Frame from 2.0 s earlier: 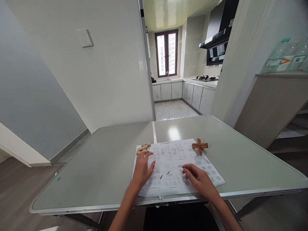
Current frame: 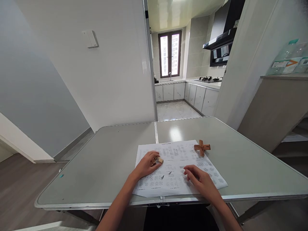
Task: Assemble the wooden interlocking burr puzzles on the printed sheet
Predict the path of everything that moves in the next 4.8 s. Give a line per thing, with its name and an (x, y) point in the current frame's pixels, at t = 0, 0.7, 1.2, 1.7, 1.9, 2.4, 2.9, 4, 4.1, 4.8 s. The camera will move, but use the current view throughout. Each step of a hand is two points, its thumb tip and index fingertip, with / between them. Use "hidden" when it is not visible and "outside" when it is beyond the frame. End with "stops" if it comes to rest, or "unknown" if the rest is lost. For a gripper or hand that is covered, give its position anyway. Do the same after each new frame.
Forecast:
light wooden notched puzzle bar: (159, 160) (178, 179) (178, 180) (178, 175) (178, 175) (178, 175) (179, 175) (172, 169) (171, 169) (169, 173)
light wooden notched puzzle bar: hidden (172, 178) (167, 181) (163, 176) (160, 173) (161, 176) (149, 168) (152, 164) (154, 164) (158, 165)
light wooden notched puzzle bar: hidden hidden (172, 177) (168, 172) (163, 169) (165, 173) (159, 189) stops
left hand: (161, 164)/(161, 158) (183, 192)/(182, 177) (176, 188)/(172, 168) (171, 178)/(167, 166) (166, 172)/(163, 163) (170, 179)/(165, 166) (141, 163)/(152, 169) (158, 167)/(158, 162) (157, 166)/(155, 158) (161, 169)/(160, 160)
right hand: (186, 170)/(184, 171) (187, 170)/(184, 170) (183, 178)/(180, 171) (183, 179)/(180, 174) (183, 178)/(180, 173) (183, 178)/(181, 173) (183, 177)/(182, 174) (177, 170)/(175, 168) (175, 170)/(174, 169) (175, 175)/(171, 171)

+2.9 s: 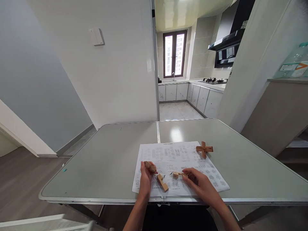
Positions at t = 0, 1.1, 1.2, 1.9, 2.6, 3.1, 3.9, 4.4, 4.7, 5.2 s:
light wooden notched puzzle bar: (180, 175) (174, 168) (173, 168) (171, 172) stops
light wooden notched puzzle bar: (151, 167) (154, 163) (156, 162) (160, 164) (163, 167) (168, 171) (167, 171) (169, 171) stops
left hand: (143, 161)/(153, 168) (160, 165)/(160, 161) (159, 165)/(157, 157) (163, 168)/(162, 159) (164, 170)/(166, 164) (172, 179)/(171, 169) (172, 178)/(171, 169) (172, 177)/(172, 170) (172, 177)/(172, 171) (172, 177)/(172, 172)
right hand: (185, 177)/(183, 174) (178, 170)/(176, 168) (177, 170)/(175, 169) (176, 174)/(173, 171) (175, 175)/(173, 173) (175, 176)/(171, 171) (172, 179)/(170, 176) (174, 178)/(171, 175) (175, 177)/(170, 175) (176, 176)/(171, 172)

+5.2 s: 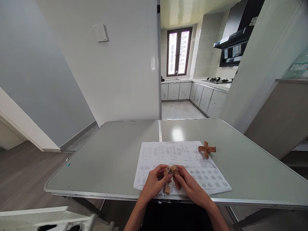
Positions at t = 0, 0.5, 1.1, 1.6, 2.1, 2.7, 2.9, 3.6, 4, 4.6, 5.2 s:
light wooden notched puzzle bar: (172, 172) (172, 169) (173, 169) (173, 170) (173, 171) (173, 171) (173, 171) (173, 171) (173, 171) (178, 168) (176, 168)
light wooden notched puzzle bar: (171, 169) (172, 168) (171, 169) (171, 169) (172, 169) (171, 170) (172, 170) (172, 170) (171, 170) (164, 165) (162, 169)
left hand: (173, 175)/(173, 170) (174, 175)/(172, 169) (174, 177)/(172, 167) (173, 176)/(175, 170) (173, 176)/(177, 173) (173, 175)/(175, 180) (173, 175)/(174, 179) (173, 174)/(175, 176) (174, 175)/(175, 176) (166, 167)/(166, 163) (164, 180)/(172, 171)
right hand: (177, 174)/(172, 170) (178, 172)/(172, 173) (179, 170)/(173, 172) (177, 174)/(175, 177) (176, 176)/(175, 177) (176, 174)/(175, 179) (177, 174)/(176, 179) (175, 178)/(175, 177) (175, 178)/(176, 174) (179, 174)/(178, 176) (178, 175)/(177, 177)

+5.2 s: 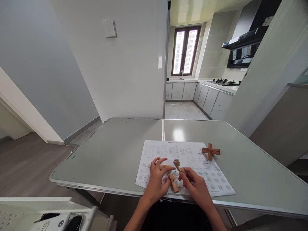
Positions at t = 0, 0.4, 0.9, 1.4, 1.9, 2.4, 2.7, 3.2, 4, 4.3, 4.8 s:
light wooden notched puzzle bar: (179, 167) (180, 166) (188, 163) (183, 166) (181, 171) (181, 176) (180, 173) (180, 174) (178, 174) stops
light wooden notched puzzle bar: (174, 184) (178, 184) (169, 170) (163, 164) (170, 173) (171, 175) (169, 178) (170, 177) (166, 173) (167, 172) (170, 171)
left hand: (165, 178)/(174, 170) (176, 188)/(177, 180) (172, 173)/(168, 171) (162, 163)/(167, 169) (166, 165)/(168, 184) (169, 167)/(170, 187) (172, 169)/(176, 177) (177, 179)/(173, 186) (174, 174)/(174, 173) (171, 172)/(175, 172) (173, 175)/(174, 162)
right hand: (181, 173)/(180, 176) (182, 172)/(181, 174) (189, 169)/(187, 173) (185, 172)/(184, 175) (183, 178)/(180, 177) (184, 182)/(179, 179) (183, 179)/(179, 179) (183, 179)/(179, 180) (181, 180)/(179, 182) stops

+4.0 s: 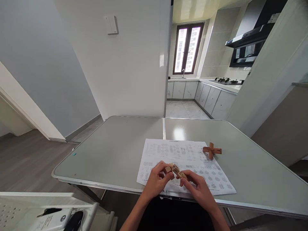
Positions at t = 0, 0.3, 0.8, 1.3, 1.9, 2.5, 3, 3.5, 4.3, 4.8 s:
light wooden notched puzzle bar: (179, 172) (179, 172) (177, 173) (176, 174) (177, 171) (177, 173) (176, 172) (163, 159) (170, 165) (173, 169)
light wooden notched puzzle bar: (167, 166) (167, 166) (167, 166) (167, 166) (167, 166) hidden hidden (168, 167) (177, 171) (176, 172)
light wooden notched puzzle bar: (168, 170) (169, 169) (173, 168) (175, 171) (175, 173) (176, 177) (176, 177) (165, 162) (171, 169) (174, 174)
left hand: (175, 172)/(175, 171) (172, 171)/(175, 170) (174, 173)/(175, 160) (176, 177)/(177, 164) (178, 177)/(181, 175) (179, 181)/(180, 177) (176, 174)/(177, 168) (163, 159)/(163, 157) (171, 167)/(170, 161) (174, 172)/(174, 164)
right hand: (182, 178)/(180, 180) (181, 178)/(180, 180) (180, 178)/(179, 182) (179, 178)/(183, 185) (180, 177)/(183, 184) (183, 175)/(183, 184) (185, 171)/(183, 180) (175, 179)/(171, 164) (180, 173)/(178, 169) (179, 176)/(178, 171)

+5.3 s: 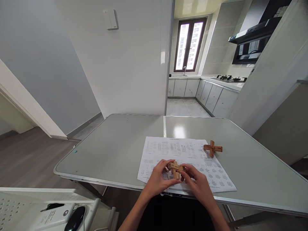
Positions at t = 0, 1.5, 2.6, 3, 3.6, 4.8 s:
light wooden notched puzzle bar: (175, 167) (178, 172) (207, 158) (209, 161) stops
light wooden notched puzzle bar: (178, 169) (179, 173) (207, 159) (210, 161) stops
light wooden notched puzzle bar: (176, 172) (179, 174) (207, 159) (210, 162) stops
left hand: (182, 182)/(177, 161) (182, 188)/(179, 164) (180, 177)/(179, 167) (179, 176)/(180, 170) stops
right hand: (182, 172)/(180, 168) (185, 170)/(184, 178) (205, 161)/(209, 165) (193, 164)/(193, 166) (184, 168)/(183, 171) (184, 168)/(183, 170)

